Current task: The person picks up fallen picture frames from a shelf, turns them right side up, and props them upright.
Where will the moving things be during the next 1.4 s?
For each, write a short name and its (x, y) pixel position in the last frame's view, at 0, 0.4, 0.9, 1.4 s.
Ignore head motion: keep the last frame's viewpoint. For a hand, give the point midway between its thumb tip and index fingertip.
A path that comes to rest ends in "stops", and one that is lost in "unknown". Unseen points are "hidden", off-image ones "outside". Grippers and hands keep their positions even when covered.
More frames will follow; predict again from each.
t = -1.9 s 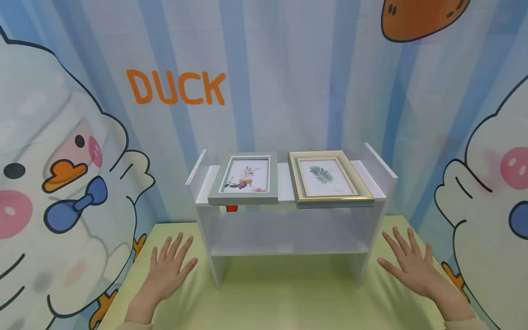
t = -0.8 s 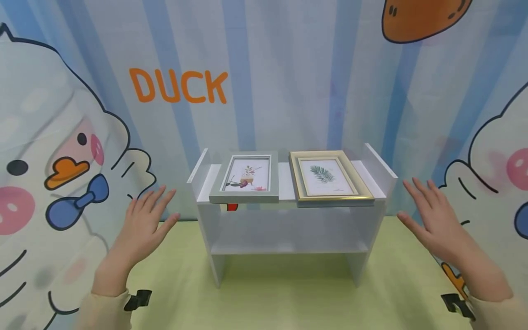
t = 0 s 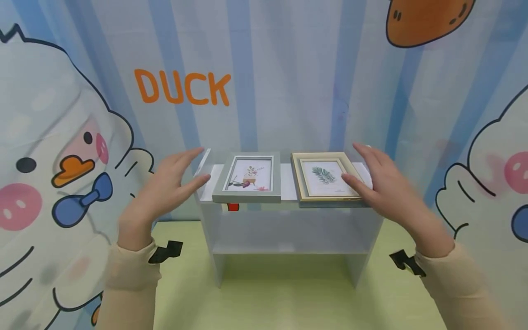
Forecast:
left hand: (211, 164) (229, 157) (238, 164) (231, 167)
right hand: (339, 162) (310, 156) (281, 166) (275, 171)

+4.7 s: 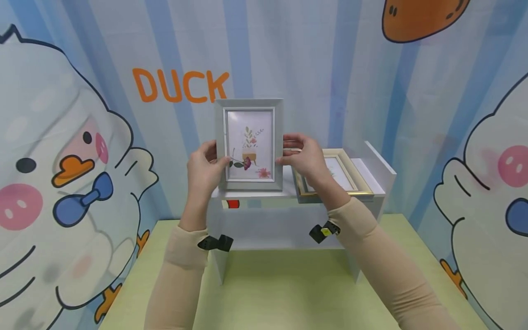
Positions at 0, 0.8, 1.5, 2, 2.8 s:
left hand: (227, 150) (225, 152) (224, 158) (230, 160) (244, 163)
right hand: (278, 150) (277, 151) (281, 143) (284, 133) (285, 119)

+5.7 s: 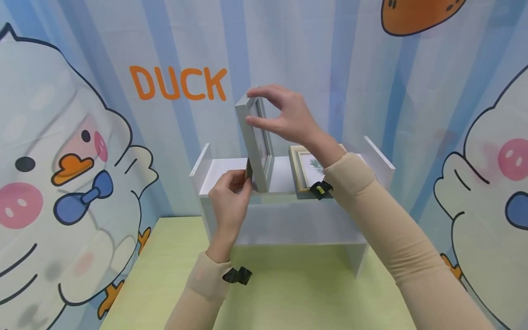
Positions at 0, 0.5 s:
left hand: (249, 175) (237, 174)

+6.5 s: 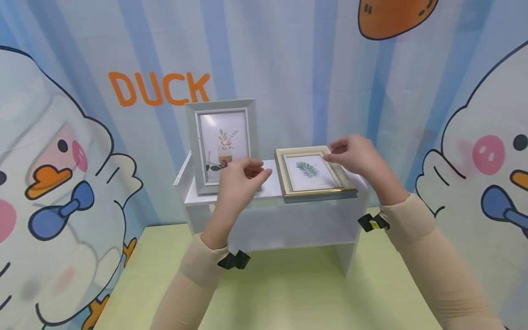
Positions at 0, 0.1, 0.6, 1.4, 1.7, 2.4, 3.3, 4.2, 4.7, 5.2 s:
gold picture frame with leaf print: (312, 172) (312, 172) (313, 172) (311, 167) (311, 165) (309, 152) (311, 139) stops

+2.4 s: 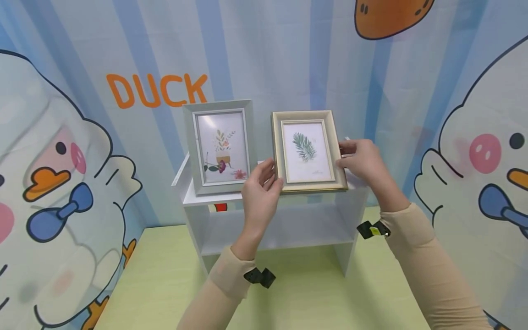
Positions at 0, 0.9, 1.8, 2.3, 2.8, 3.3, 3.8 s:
gold picture frame with leaf print: (307, 152) (309, 139) (311, 139) (311, 138) stops
left hand: (277, 168) (276, 158) (279, 158) (283, 160) (290, 162) (296, 162) (302, 164)
right hand: (331, 154) (335, 144) (332, 142) (339, 127) (340, 111) (332, 102) (320, 103)

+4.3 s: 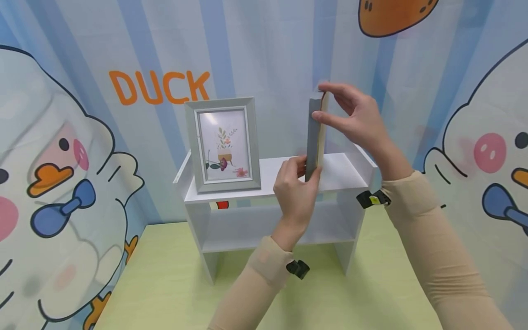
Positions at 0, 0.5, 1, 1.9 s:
left hand: (310, 163) (311, 162) (303, 171) (307, 169)

